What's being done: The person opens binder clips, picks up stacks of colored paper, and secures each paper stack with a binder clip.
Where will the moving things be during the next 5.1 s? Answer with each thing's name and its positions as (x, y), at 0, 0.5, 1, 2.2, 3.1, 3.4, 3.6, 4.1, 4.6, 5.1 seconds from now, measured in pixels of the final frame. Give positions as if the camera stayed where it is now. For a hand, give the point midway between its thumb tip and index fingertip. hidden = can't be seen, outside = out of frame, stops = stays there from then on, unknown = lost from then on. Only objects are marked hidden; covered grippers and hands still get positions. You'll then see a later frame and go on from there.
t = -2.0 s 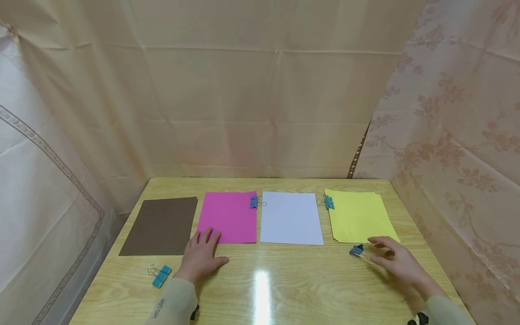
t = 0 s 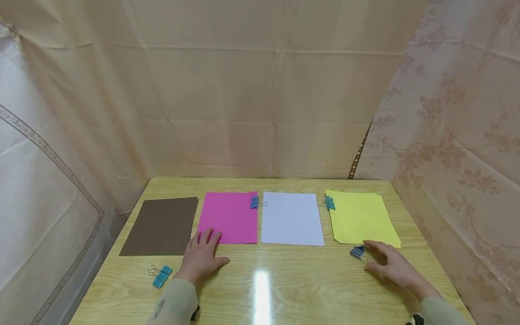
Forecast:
blue binder clip: (357, 252) (357, 252) (357, 252) (355, 250) (354, 248) (352, 248) (351, 248) stops

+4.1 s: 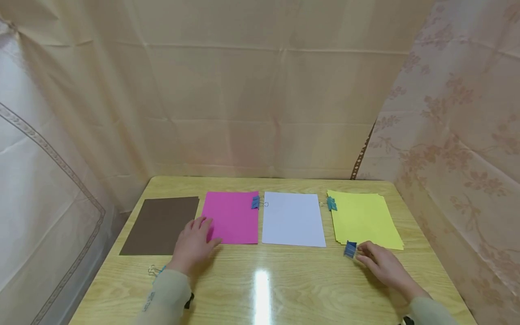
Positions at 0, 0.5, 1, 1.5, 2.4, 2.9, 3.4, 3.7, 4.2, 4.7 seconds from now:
brown paper stack: (161, 226) (161, 226) (161, 226) (162, 226) (164, 232) (164, 234) (168, 232) stops
left hand: (216, 228) (183, 216) (160, 223) (159, 228) (151, 235) (151, 238) (151, 239) (148, 241) (150, 245) (150, 246)

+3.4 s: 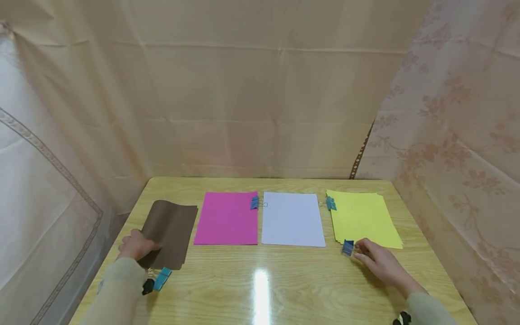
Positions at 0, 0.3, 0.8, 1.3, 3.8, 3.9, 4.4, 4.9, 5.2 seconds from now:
blue binder clip: (348, 247) (348, 247) (348, 247) (348, 248) (344, 244) (343, 243) (337, 238) (332, 233) (327, 230)
brown paper stack: (167, 234) (166, 234) (169, 236) (169, 237) hidden (173, 206) (203, 201) (232, 208) (243, 217)
right hand: (354, 250) (354, 250) (355, 250) (354, 250) (352, 246) (351, 245) (344, 241) (339, 236) (334, 233)

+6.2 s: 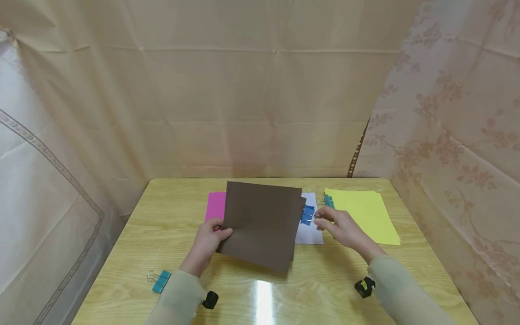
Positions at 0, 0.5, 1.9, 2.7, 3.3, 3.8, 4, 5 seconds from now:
blue binder clip: (308, 215) (306, 218) (305, 218) (305, 218) (305, 218) (289, 204) (281, 198) (238, 188)
brown paper stack: (261, 226) (264, 229) (267, 231) (267, 233) (264, 234) (252, 222) (246, 218) (208, 207)
left hand: (232, 228) (236, 230) (239, 233) (236, 236) (234, 233) (223, 225) (216, 221) (181, 213)
right hand: (316, 219) (314, 222) (313, 221) (312, 221) (313, 219) (313, 220) (314, 221) (311, 239)

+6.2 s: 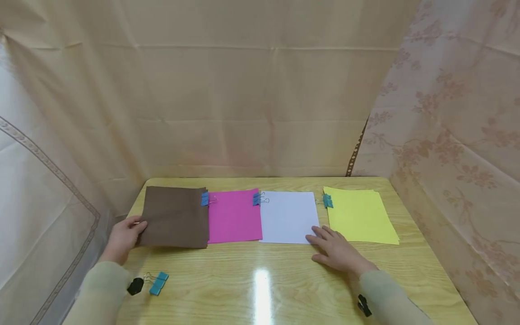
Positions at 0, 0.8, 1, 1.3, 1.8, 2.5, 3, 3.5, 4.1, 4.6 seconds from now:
left hand: (145, 219) (134, 221) (135, 219) (135, 219) (154, 225) (158, 251) (154, 268) (152, 275) (151, 281) (162, 272)

